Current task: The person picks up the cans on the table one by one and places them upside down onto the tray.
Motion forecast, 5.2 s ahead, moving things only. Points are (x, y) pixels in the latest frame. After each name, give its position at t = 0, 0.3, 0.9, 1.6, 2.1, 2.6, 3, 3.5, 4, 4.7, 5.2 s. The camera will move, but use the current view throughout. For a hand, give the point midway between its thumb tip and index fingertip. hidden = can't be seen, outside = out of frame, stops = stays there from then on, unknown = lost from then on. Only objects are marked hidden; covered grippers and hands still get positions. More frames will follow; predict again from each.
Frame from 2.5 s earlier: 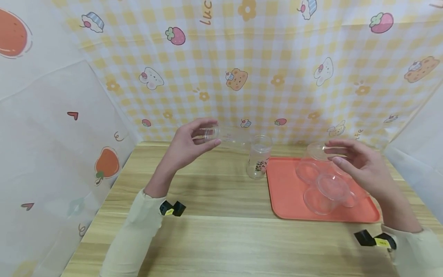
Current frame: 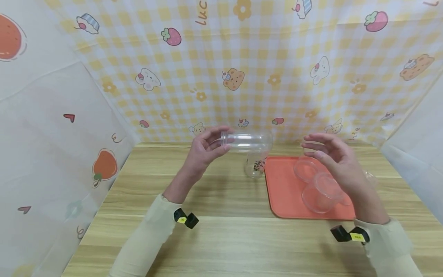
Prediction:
plain clear plastic can: (247, 142) (248, 141) (253, 142) (257, 143) (258, 145) (261, 145) (264, 146) (269, 148) (271, 150) (280, 150) (288, 152)
left hand: (226, 138) (228, 138) (233, 138) (237, 139) (237, 141) (241, 142) (244, 144) (249, 145) stops
right hand: (311, 146) (309, 145) (305, 144) (298, 143) (292, 144) (288, 145) (286, 146) (284, 148) (284, 151) (295, 150) (301, 151)

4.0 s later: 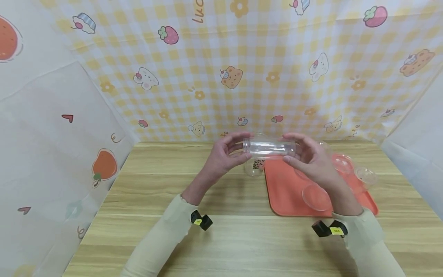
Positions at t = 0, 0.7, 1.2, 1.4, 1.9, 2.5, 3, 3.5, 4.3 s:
plain clear plastic can: (269, 148) (279, 148) (286, 150) (291, 152) (295, 155) (297, 159) (293, 159) (288, 158) (283, 158)
left hand: (248, 146) (246, 147) (248, 147) (249, 146) (252, 145) (262, 137) (266, 141) stops
right hand: (283, 149) (294, 148) (300, 149) (302, 151) (304, 153) (298, 154) (293, 155) (286, 155) (280, 156)

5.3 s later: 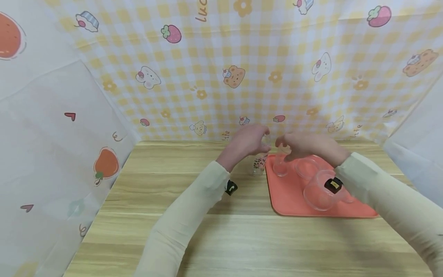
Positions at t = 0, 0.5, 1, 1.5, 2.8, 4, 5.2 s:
clear plastic can with floral label: (260, 154) (259, 154) (258, 154) (254, 151) (251, 146) (249, 143) (251, 136)
left hand: (268, 142) (268, 143) (265, 139) (260, 133) (251, 129) (245, 128) (232, 122)
right hand: (279, 156) (279, 151) (286, 147) (291, 147) (311, 149) (326, 156) (334, 152)

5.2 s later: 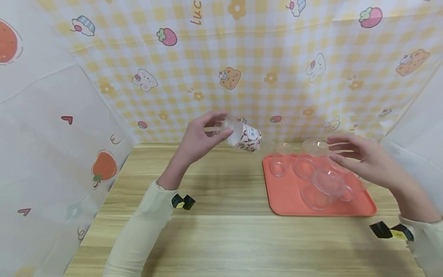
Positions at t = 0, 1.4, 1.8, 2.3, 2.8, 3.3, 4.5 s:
clear plastic can with floral label: (246, 137) (250, 130) (253, 130) (257, 131) (261, 133) (262, 134) (267, 138)
left hand: (228, 123) (219, 121) (221, 122) (225, 123) (229, 124) (230, 126) (236, 130)
right hand: (329, 151) (325, 139) (320, 137) (313, 134) (308, 133) (299, 133) (289, 133)

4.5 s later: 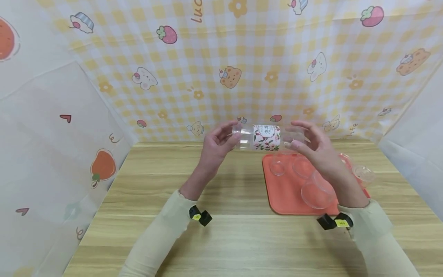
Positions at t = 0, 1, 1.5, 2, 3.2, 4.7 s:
clear plastic can with floral label: (268, 138) (276, 138) (284, 139) (289, 143) (302, 154) (297, 169)
left hand: (237, 129) (241, 135) (238, 145) (235, 148) (225, 152) (210, 160)
right hand: (290, 133) (295, 135) (303, 136) (308, 140) (318, 148) (301, 160)

